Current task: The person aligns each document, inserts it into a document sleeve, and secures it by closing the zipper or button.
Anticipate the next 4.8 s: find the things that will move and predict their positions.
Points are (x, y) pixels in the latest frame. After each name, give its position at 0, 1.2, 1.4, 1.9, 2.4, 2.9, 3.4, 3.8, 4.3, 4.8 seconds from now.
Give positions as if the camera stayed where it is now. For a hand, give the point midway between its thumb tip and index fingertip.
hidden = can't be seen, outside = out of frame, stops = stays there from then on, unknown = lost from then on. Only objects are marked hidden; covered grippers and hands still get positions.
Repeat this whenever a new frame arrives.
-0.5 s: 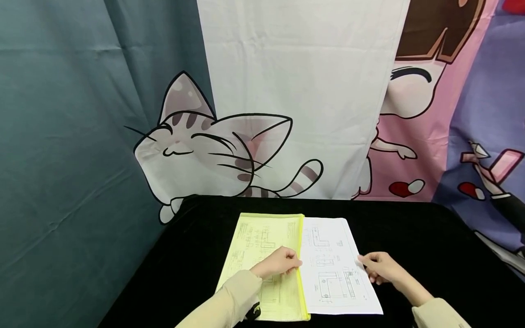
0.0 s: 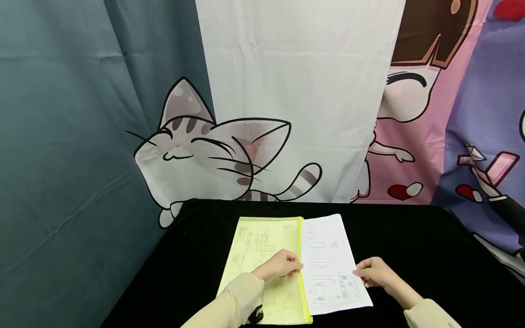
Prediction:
yellow translucent zipper document sleeve: (265, 269) (285, 270) (286, 274) (291, 267) (324, 185) (332, 234) (336, 240) (334, 254) (333, 258) (329, 255)
white printed paper document: (331, 264) (289, 270) (287, 274) hidden hidden hidden hidden hidden hidden hidden
left hand: (300, 272) (320, 270) (316, 260) (301, 245) (271, 196) (265, 245) (278, 254) (285, 259) (286, 265) (277, 258)
right hand: (355, 278) (320, 275) (323, 266) (320, 253) (337, 178) (342, 230) (341, 241) (289, 258) (293, 269) (307, 264)

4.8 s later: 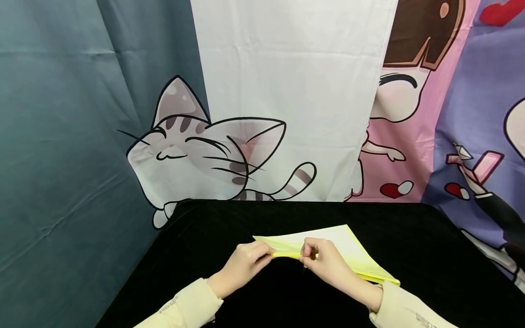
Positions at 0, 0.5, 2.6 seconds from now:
yellow translucent zipper document sleeve: (325, 252) (318, 240) (313, 255)
left hand: (273, 257) (255, 239) (267, 224)
right hand: (303, 262) (334, 247) unknown

